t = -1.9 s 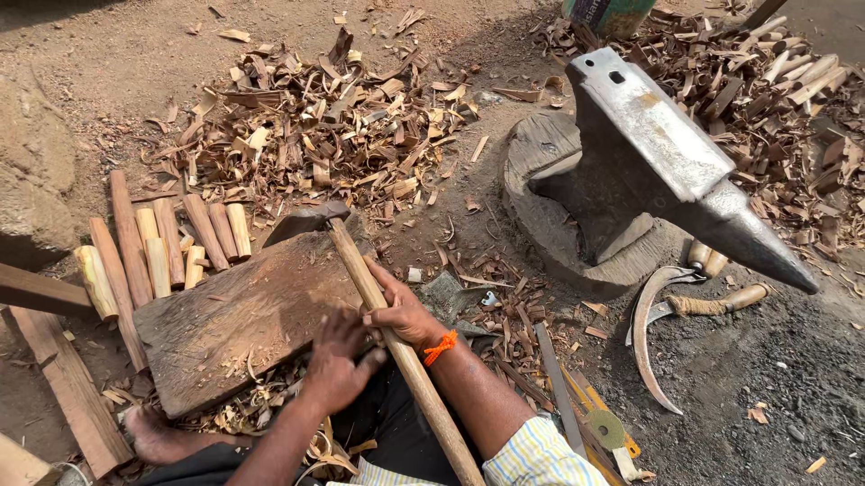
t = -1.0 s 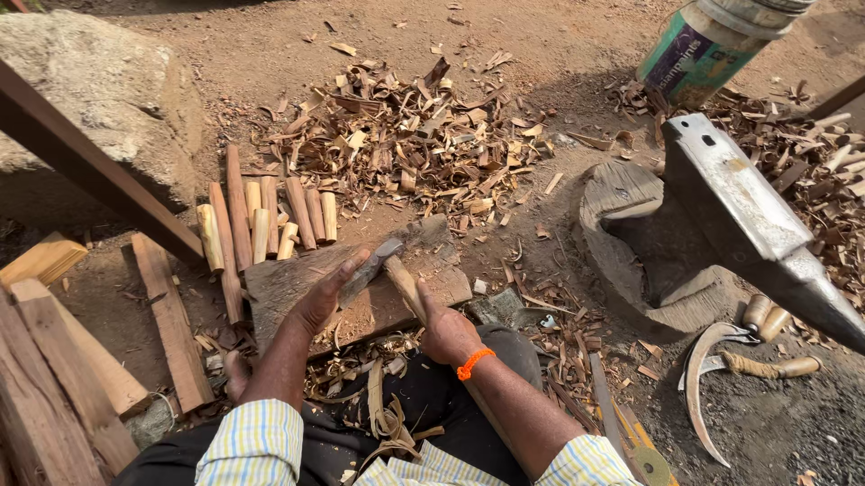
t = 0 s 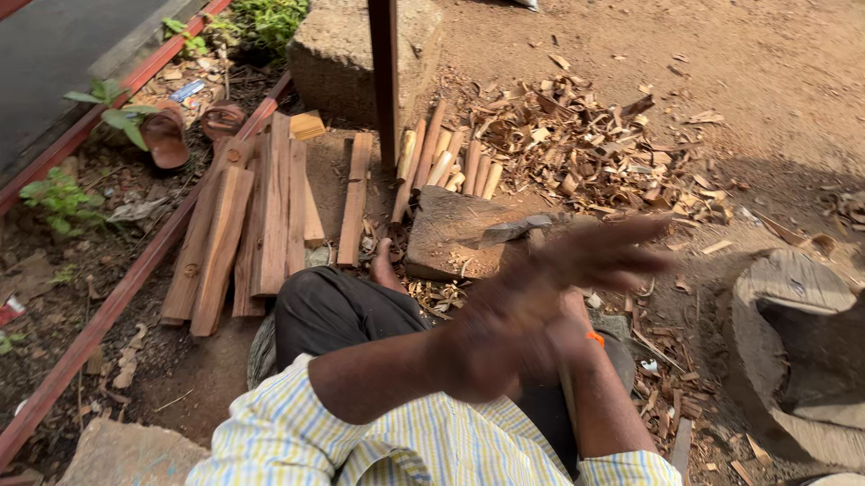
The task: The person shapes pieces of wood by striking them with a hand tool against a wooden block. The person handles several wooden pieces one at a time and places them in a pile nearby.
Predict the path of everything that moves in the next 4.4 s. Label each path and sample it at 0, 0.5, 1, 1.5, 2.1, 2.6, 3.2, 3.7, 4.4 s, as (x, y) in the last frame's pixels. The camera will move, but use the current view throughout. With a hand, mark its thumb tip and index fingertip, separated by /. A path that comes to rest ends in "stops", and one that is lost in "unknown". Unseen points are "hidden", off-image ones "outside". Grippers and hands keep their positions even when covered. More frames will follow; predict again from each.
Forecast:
handful of long curled wood shavings: (483, 356) (483, 356) (483, 356) (461, 303) (476, 307) (477, 307) (479, 292) (494, 269) hidden
left hand: (545, 272)/(584, 213) (567, 307)/(617, 260) (455, 293)/(442, 269) (459, 326)/(454, 287) (478, 320)/(461, 298) (473, 328)/(460, 302) (487, 307)/(469, 282) (492, 280)/(455, 284) (459, 310)/(454, 292)
right hand: (536, 304)/(559, 262) (531, 304)/(556, 265) (548, 307)/(565, 264) (502, 330)/(509, 296) (491, 313)/(515, 325) (487, 329)/(502, 322) (489, 307)/(500, 294) (506, 272)/(517, 263) (466, 304)/(474, 301)

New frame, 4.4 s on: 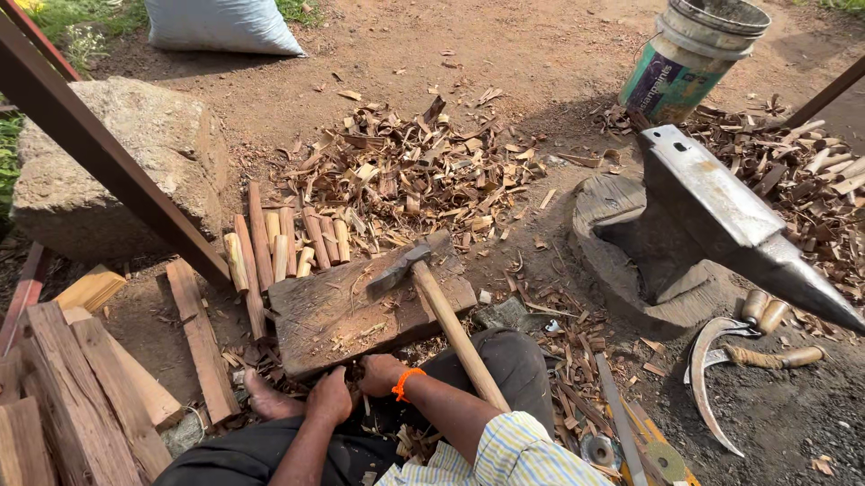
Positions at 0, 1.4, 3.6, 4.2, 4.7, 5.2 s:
adze with long wooden handle: (450, 321) (501, 305) (467, 392) (461, 380) stops
handful of small wood chips and shavings: hidden hidden (356, 441) (356, 441) (368, 422) (360, 366)
left hand: (353, 388)/(340, 371) outside (244, 399)/(202, 406) (346, 475)/(286, 439) (358, 454)/(356, 403) (368, 387)/(346, 334)
right hand: (354, 385)/(363, 372) (491, 328)/(497, 252) (455, 408)/(458, 335) (431, 428)/(448, 383) (402, 440)/(388, 389) (375, 383)/(376, 342)

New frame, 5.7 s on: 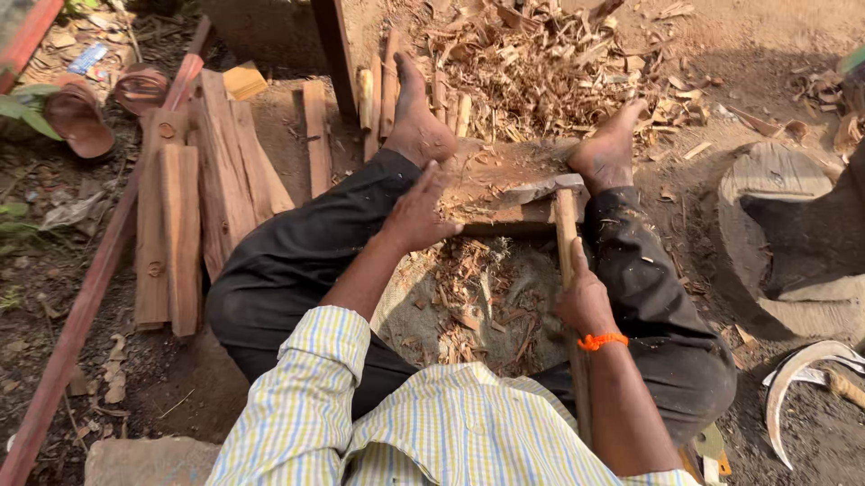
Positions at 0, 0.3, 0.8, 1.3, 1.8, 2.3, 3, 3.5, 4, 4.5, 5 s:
adze with long wooden handle: (573, 277) (597, 297) (642, 291) (617, 299) (615, 308) (592, 259) (531, 225) (515, 226) (514, 222) (513, 244) (511, 250)
left hand: (459, 229)/(447, 174) (446, 221)/(429, 168) (407, 396)/(407, 381) (443, 363)/(442, 360) (441, 367)/(438, 358) (437, 280)/(427, 254) (446, 289)/(420, 258) (490, 297)/(503, 269) (484, 312)/(476, 290) (430, 314)/(419, 311) (354, 218)/(325, 205)
right hand: (566, 298)/(581, 243) (582, 313)/(608, 252) (618, 317)/(666, 231) (595, 313)/(635, 223) (585, 304)/(637, 203) (572, 280)/(613, 178) (528, 255)/(534, 199) (508, 259)/(522, 213) (510, 255)/(522, 209) (505, 268)/(517, 220) (495, 268)/(506, 217)

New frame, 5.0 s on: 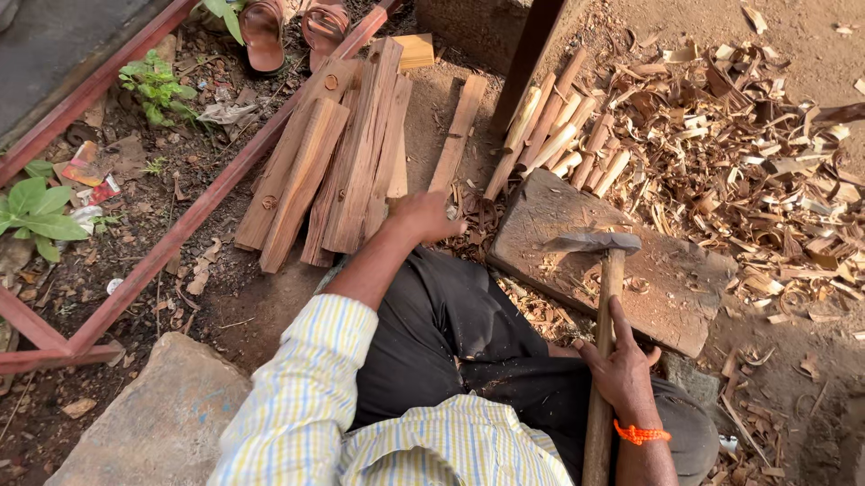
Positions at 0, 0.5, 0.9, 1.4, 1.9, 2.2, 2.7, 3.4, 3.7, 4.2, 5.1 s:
adze with long wooden handle: (605, 337) (615, 327) (628, 322) (623, 324) (663, 305) (643, 298) (657, 364) (631, 362) (643, 353) (642, 357) outside
short yellowish wood block: (412, 51) (412, 51) (412, 51) (466, 8) (514, 113) (534, 205) (431, 304) (592, 231) (538, 195) (548, 219) (558, 227)
left hand: (462, 231)/(440, 201) (456, 155)/(442, 113) (448, 74)/(450, 35) (456, 44)/(457, 28) (509, 155)/(502, 109) (534, 209)/(514, 158) (432, 223)/(473, 222) (571, 239)/(567, 187) (517, 186)/(535, 187) (531, 185)/(562, 210) (573, 212)/(579, 225)
right hand: (578, 345)/(618, 299) (588, 334)/(628, 293) (609, 323)/(648, 295) (608, 332)/(633, 316) (625, 306)/(681, 274) (615, 308)/(667, 279) (637, 370)/(683, 316) (620, 395)/(632, 334) (627, 384)/(646, 325) (627, 365)/(641, 297) (733, 343)/(840, 270)

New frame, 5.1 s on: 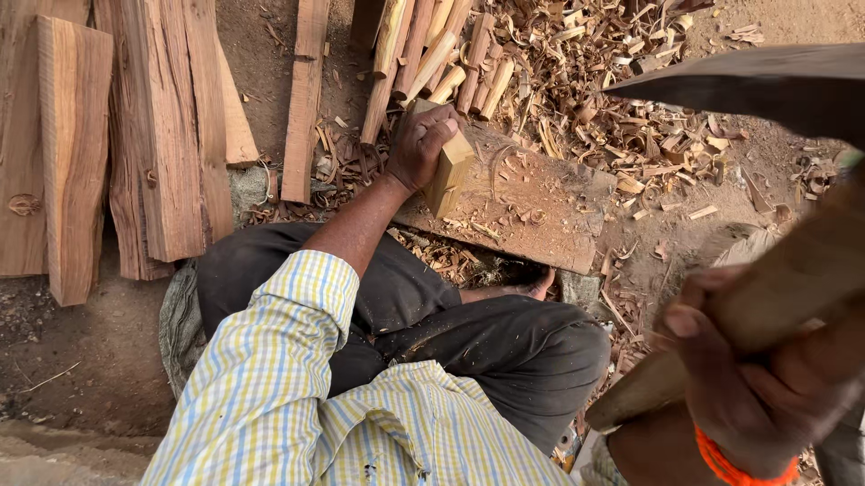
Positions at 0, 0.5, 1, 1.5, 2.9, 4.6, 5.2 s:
adze with long wooden handle: (777, 290) (545, 263) (544, 262) (746, 260) (526, 269) (529, 269) (754, 392)
left hand: (450, 123)/(455, 135) (442, 117)/(461, 133) (449, 127)/(461, 139) (444, 131)/(455, 133) (459, 116)/(466, 134) (475, 121)/(474, 114) (456, 118)/(465, 136)
right hand: (630, 294)/(752, 234) (521, 271)/(556, 188) (520, 269)/(548, 193) (612, 300)/(689, 211) (508, 283)/(524, 206) (513, 288)/(536, 213) (641, 291)/(723, 205)

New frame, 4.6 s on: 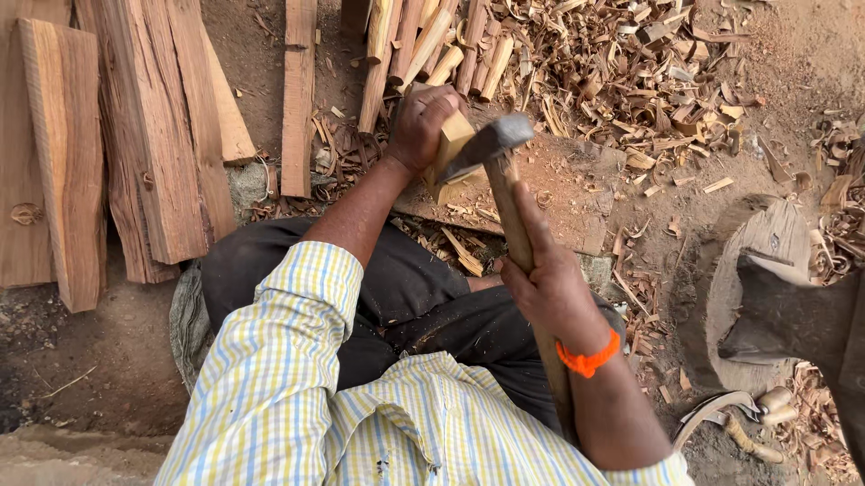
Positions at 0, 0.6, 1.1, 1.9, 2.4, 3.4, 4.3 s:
adze with long wooden handle: (523, 250) (750, 354) (488, 267) (638, 248) (540, 255) (586, 253) (563, 245)
short yellowish wood block: (450, 146) (440, 151) (432, 143) (432, 155) (445, 190) (337, 145) (374, 141)
left hand: (460, 104)/(459, 97) (441, 102)/(451, 121) (430, 93)/(443, 111) (431, 106)/(443, 124) (435, 164)/(437, 165) (280, 104)/(310, 103) (355, 116)/(365, 97)
right hand: (508, 270)/(526, 193) (634, 262)/(710, 168) (480, 295)/(475, 224) (573, 284)/(671, 202) (516, 252)/(544, 179) (525, 231)/(543, 187) (551, 234)/(586, 182)

